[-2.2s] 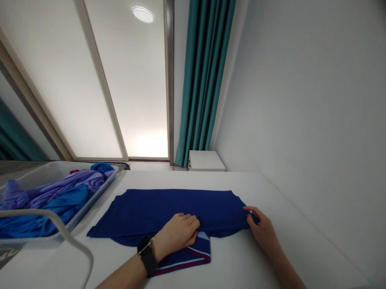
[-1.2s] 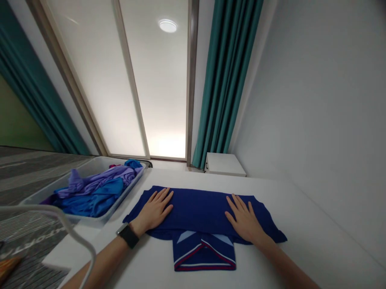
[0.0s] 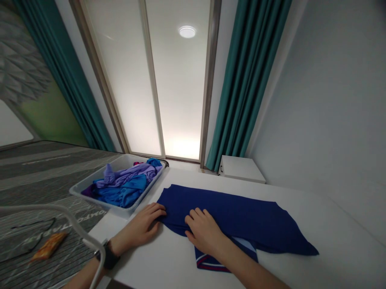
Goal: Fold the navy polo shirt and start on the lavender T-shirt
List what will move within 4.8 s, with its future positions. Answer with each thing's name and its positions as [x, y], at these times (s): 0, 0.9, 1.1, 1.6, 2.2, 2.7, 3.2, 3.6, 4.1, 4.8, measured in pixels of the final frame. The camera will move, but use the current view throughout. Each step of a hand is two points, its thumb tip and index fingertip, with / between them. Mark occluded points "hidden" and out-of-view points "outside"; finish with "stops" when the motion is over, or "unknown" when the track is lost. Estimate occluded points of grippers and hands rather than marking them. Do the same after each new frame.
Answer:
left hand: [157, 222]/[167, 218] [182, 194]/[188, 189] [187, 189]/[190, 188] [184, 182]/[180, 186] [181, 178]/[176, 183] [196, 189]/[195, 191] [215, 231]/[216, 223] [211, 222]/[210, 223] [180, 215]/[183, 216] [185, 184]/[181, 185]
right hand: [188, 230]/[189, 225] [228, 207]/[221, 199] [248, 205]/[247, 195] [257, 203]/[253, 197] [264, 196]/[265, 201] [250, 201]/[247, 203] [233, 245]/[229, 239] [238, 239]/[233, 239] [261, 237]/[255, 235] [265, 201]/[264, 200]

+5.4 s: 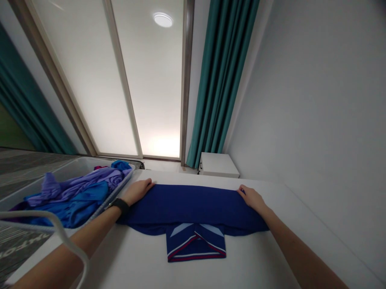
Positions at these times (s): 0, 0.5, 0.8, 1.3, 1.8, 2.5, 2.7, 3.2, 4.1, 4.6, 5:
left hand: [154, 183]/[150, 187] [151, 187]/[150, 187] [149, 220]/[149, 220] [129, 226]/[139, 220] [123, 222]/[134, 217] [126, 213]/[128, 211] [124, 225]/[129, 221] [122, 223]/[125, 224] [190, 207]/[188, 194] [164, 200]/[162, 188] [159, 195]/[162, 188]
right hand: [238, 191]/[239, 193] [242, 193]/[240, 192] [241, 221]/[239, 218] [262, 228]/[254, 222] [257, 224]/[252, 219] [262, 222]/[256, 218] [264, 232]/[258, 227] [269, 236]/[261, 231] [200, 205]/[202, 193] [227, 203]/[231, 193] [232, 201]/[229, 192]

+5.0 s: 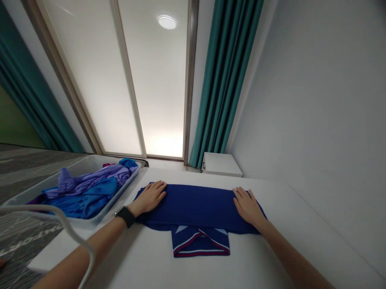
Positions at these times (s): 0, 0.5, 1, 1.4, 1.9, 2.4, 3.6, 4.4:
navy polo shirt: [199, 210] [199, 209] [199, 209] [200, 175] [197, 200] [197, 200] [197, 203] [197, 221]
left hand: [165, 192]/[168, 185] [153, 187]/[156, 186] [153, 188]/[156, 186] [155, 162]/[156, 162] [138, 210]/[144, 205] [137, 213]/[143, 209] [191, 203]/[193, 190] [183, 202]/[186, 190]
right hand: [235, 198]/[233, 190] [243, 195]/[239, 194] [243, 197]/[241, 196] [247, 169]/[246, 169] [258, 222]/[251, 217] [259, 222]/[251, 217] [197, 201]/[197, 188] [210, 205]/[208, 192]

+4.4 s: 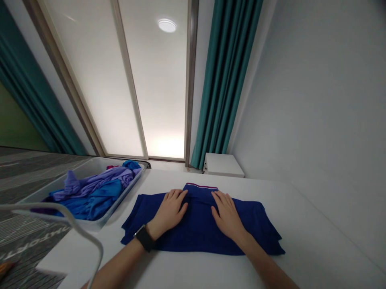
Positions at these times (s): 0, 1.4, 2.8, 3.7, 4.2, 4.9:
left hand: [187, 203]/[189, 192] [167, 238]/[177, 241] [180, 269]/[196, 229] [186, 195]/[183, 188] [188, 199]/[185, 186] [183, 202]/[185, 200]
right hand: [213, 206]/[211, 193] [236, 246]/[222, 243] [230, 266]/[207, 241] [221, 206]/[217, 197] [215, 215]/[209, 198] [220, 210]/[217, 207]

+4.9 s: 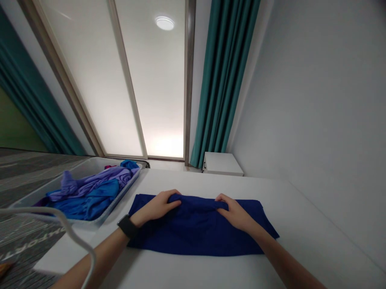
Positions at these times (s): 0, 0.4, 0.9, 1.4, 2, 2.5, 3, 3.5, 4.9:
left hand: [181, 201]/[183, 198] [185, 189]/[185, 191] [184, 193]/[182, 196] [182, 193]/[181, 194] [193, 198]/[188, 203] [186, 195]/[182, 197] [193, 197]/[190, 198] [195, 199]/[196, 197] [194, 203]/[195, 194]
right hand: [218, 208]/[215, 205] [209, 193]/[209, 199] [208, 196]/[207, 199] [210, 195]/[208, 197] [204, 197]/[206, 202] [207, 198]/[209, 200] [207, 196]/[209, 200] [207, 198]/[209, 200] [222, 197]/[223, 202]

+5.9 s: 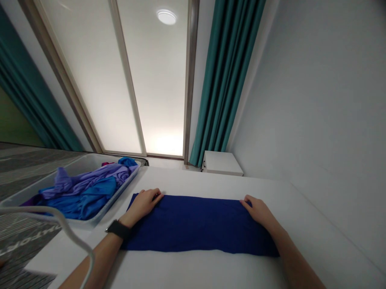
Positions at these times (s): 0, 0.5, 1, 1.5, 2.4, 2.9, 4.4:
left hand: [163, 195]/[160, 199] [157, 193]/[156, 196] [156, 189]/[153, 196] [157, 192]/[156, 194] [155, 192]/[154, 195] [173, 194]/[171, 199] [173, 192]/[172, 195]
right hand: [240, 200]/[244, 206] [242, 198]/[245, 203] [248, 204]/[252, 210] [243, 202]/[242, 204] [243, 199]/[244, 204] [222, 198]/[223, 205] [198, 217]/[198, 199]

